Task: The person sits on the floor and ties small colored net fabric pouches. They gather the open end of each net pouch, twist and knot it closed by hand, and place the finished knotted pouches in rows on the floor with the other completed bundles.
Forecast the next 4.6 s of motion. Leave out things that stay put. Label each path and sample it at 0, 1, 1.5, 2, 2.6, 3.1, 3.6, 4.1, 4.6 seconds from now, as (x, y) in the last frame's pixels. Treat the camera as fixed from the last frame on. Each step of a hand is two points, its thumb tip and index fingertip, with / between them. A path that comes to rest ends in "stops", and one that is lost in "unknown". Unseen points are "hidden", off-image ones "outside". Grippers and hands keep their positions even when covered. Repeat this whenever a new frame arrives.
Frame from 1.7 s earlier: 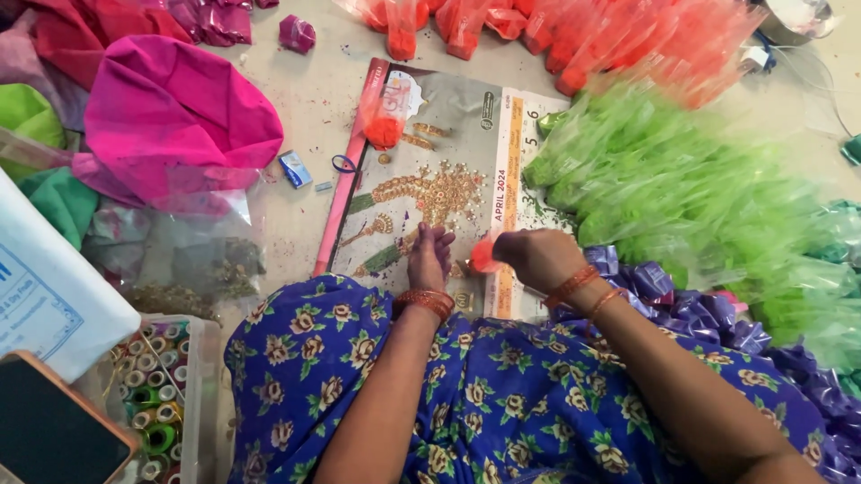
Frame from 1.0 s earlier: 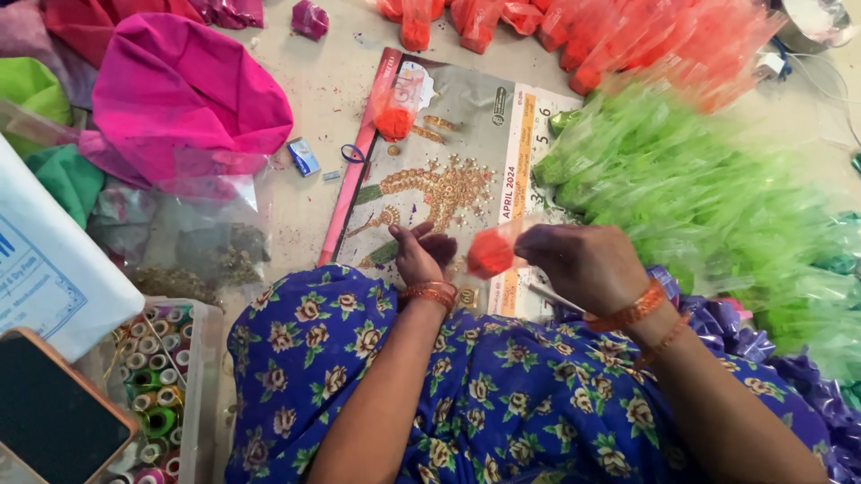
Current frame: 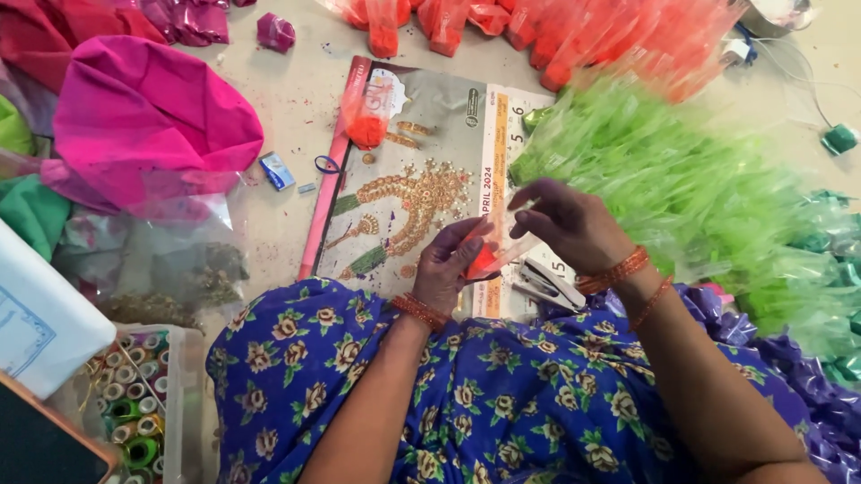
clear pouch of orange powder: (486, 259) (514, 274) (519, 280) (492, 256) (499, 264) (503, 265) (488, 262) stops
left hand: (474, 240)/(481, 222) (503, 249)/(515, 235) (517, 256)/(528, 248) (473, 232)/(486, 226) (486, 238)/(490, 218) (502, 248)/(504, 233) (492, 254)/(485, 243) (486, 256)/(478, 249) (474, 258)/(470, 251)
right hand: (523, 218)/(516, 209) (517, 233)/(521, 224) (517, 226)/(520, 219) (528, 216)/(534, 208) (506, 239)/(517, 220) (507, 242)/(507, 217) (503, 243)/(501, 236) (502, 250)/(500, 239) (495, 260)/(496, 247)

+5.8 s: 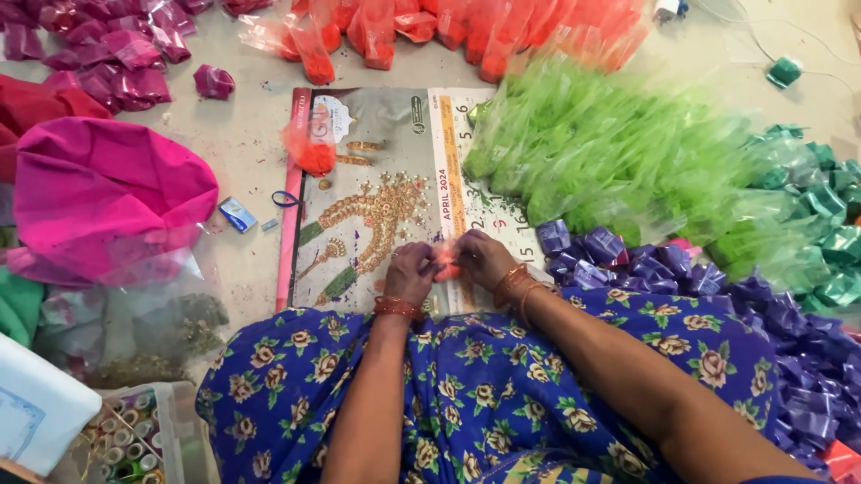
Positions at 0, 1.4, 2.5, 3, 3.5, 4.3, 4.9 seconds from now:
clear pouch of orange powder: (445, 263) (444, 272) (452, 284) (459, 289) (453, 289) (449, 283) (447, 277)
left hand: (441, 265)/(432, 255) (434, 256)/(428, 249) (442, 257)/(443, 248) (458, 266)/(462, 263) (458, 268)/(458, 262) (432, 249)/(442, 255) (433, 249)/(435, 246)
right hand: (456, 260)/(458, 254) (451, 245)/(455, 223) (448, 240)/(447, 218) (443, 254)/(431, 239) (467, 231)/(450, 210) (453, 254)/(441, 243) (453, 251)/(445, 242)

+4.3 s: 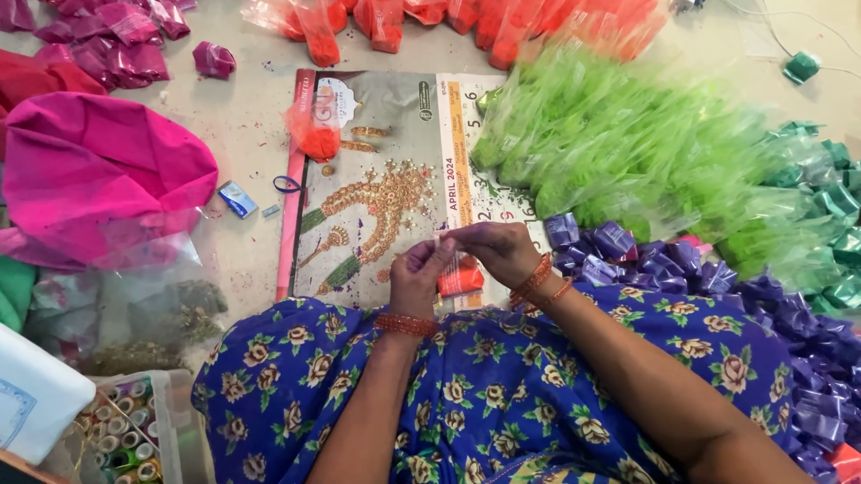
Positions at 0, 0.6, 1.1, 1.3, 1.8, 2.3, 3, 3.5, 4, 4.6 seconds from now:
clear pouch of orange powder: (459, 276) (456, 269) (461, 265) (462, 263) (455, 255) (455, 247) (454, 253) (446, 262) (446, 274) (449, 275)
small silver-white stapler: hidden hidden hidden hidden hidden hidden hidden (505, 272) (466, 264) (464, 265)
left hand: (442, 241)/(452, 246) (443, 240)/(445, 237) (437, 237)/(441, 234) (447, 241)/(447, 237) (437, 242)/(438, 230) (438, 239)/(439, 231) (446, 245)/(443, 234) (439, 257)/(435, 248) (443, 267)/(440, 259) (443, 270)/(442, 263)
right hand: (463, 245)/(451, 235) (464, 243)/(456, 233) (470, 239)/(464, 238) (473, 238)/(468, 238) (471, 237)/(468, 231) (472, 236)/(468, 235) (461, 248)/(458, 238) (488, 265)/(490, 235) (460, 285)/(456, 242) (466, 280)/(460, 253)

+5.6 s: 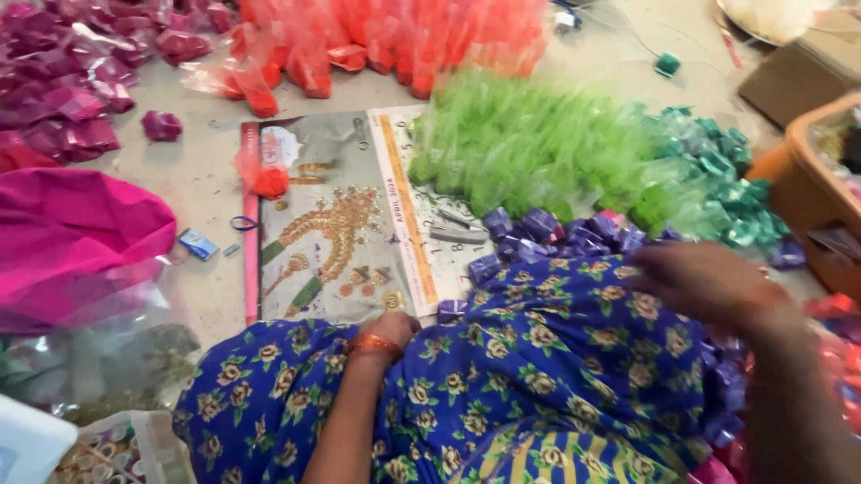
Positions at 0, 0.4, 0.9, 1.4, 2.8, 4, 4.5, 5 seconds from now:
clear pouch of orange powder: (266, 176) (266, 176) (269, 160) (256, 175) (354, 231) (325, 223) (317, 209) (327, 217)
left hand: (422, 331)/(419, 330) (413, 273)/(401, 262) (390, 254)/(385, 249) (345, 259)/(366, 249) (344, 258)/(366, 253) (374, 248)/(396, 229) (398, 245)/(400, 227) (416, 248)/(424, 231)
right hand: (642, 288)/(639, 271) (365, 212)/(353, 182) (316, 177)/(311, 165) (311, 184)/(315, 191) (445, 249)/(437, 254) (422, 237)/(423, 241) (425, 236)/(414, 227) (434, 238)/(432, 230)

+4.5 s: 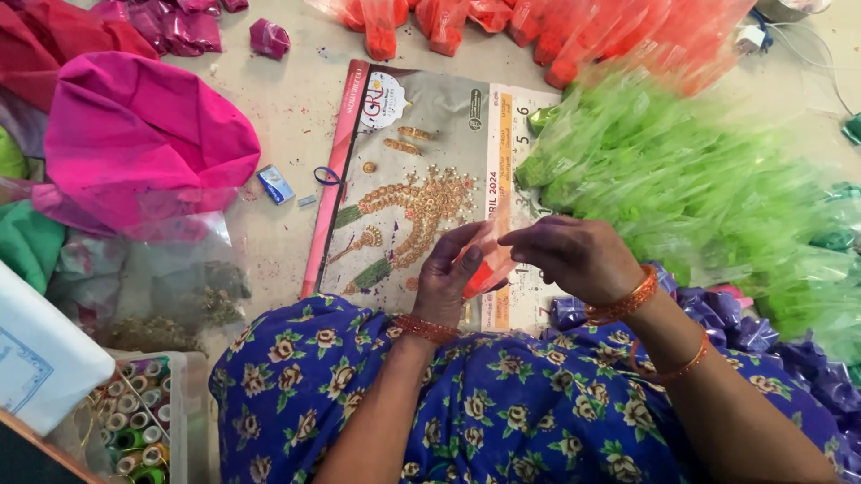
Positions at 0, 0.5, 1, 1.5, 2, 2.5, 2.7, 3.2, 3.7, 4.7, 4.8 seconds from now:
clear pouch of orange powder: (484, 273) (500, 280) (517, 289) (518, 283) (491, 274) (497, 276) (478, 263) (493, 269) (498, 275) (473, 263) (477, 261)
left hand: (477, 251)/(480, 227) (496, 260)/(508, 240) (509, 278)/(515, 264) (511, 267)/(517, 255) (463, 239)/(481, 222) (475, 243)/(496, 231) (453, 238)/(469, 228) (490, 257)/(491, 241) (501, 262)/(501, 246) (476, 243)/(475, 234) (483, 246)/(482, 237)
right hand: (519, 256)/(508, 240) (529, 262)/(530, 251) (529, 252)/(530, 246) (533, 222)/(542, 202) (515, 258)/(518, 232) (568, 206)/(582, 192) (501, 269)/(510, 254) (510, 250)/(516, 228) (510, 265)/(507, 227) (486, 277)/(500, 256) (484, 273)/(495, 238)

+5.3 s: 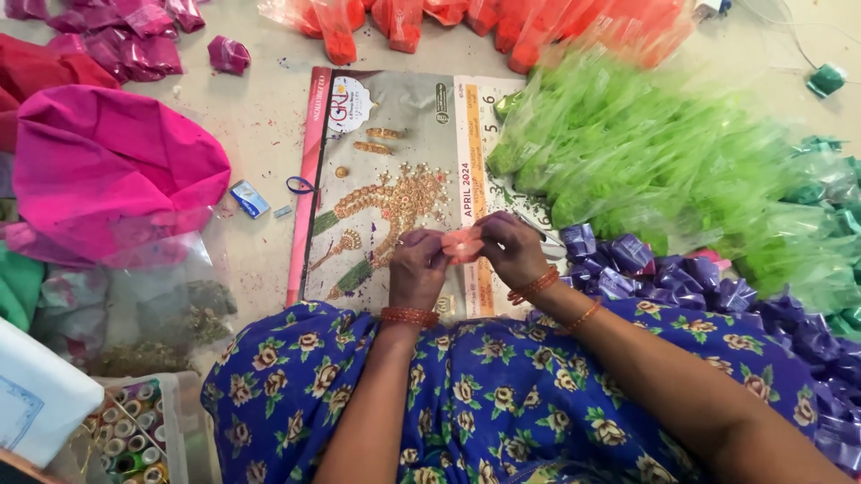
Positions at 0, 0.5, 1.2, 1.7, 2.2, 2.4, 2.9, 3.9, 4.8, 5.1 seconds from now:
left hand: (454, 249)/(450, 240) (456, 255)/(447, 248) (446, 251)/(447, 244) (455, 246)/(447, 242) (459, 237)/(456, 225) (459, 232)/(456, 219) (456, 224)/(454, 214) (453, 223)/(454, 212) (449, 221)/(451, 211) (452, 220)/(456, 215)
right hand: (475, 242)/(478, 236) (476, 248)/(477, 240) (478, 252)/(480, 241) (472, 247)/(477, 243) (472, 231)/(471, 229) (476, 225)/(474, 223) (478, 222)/(474, 214) stops

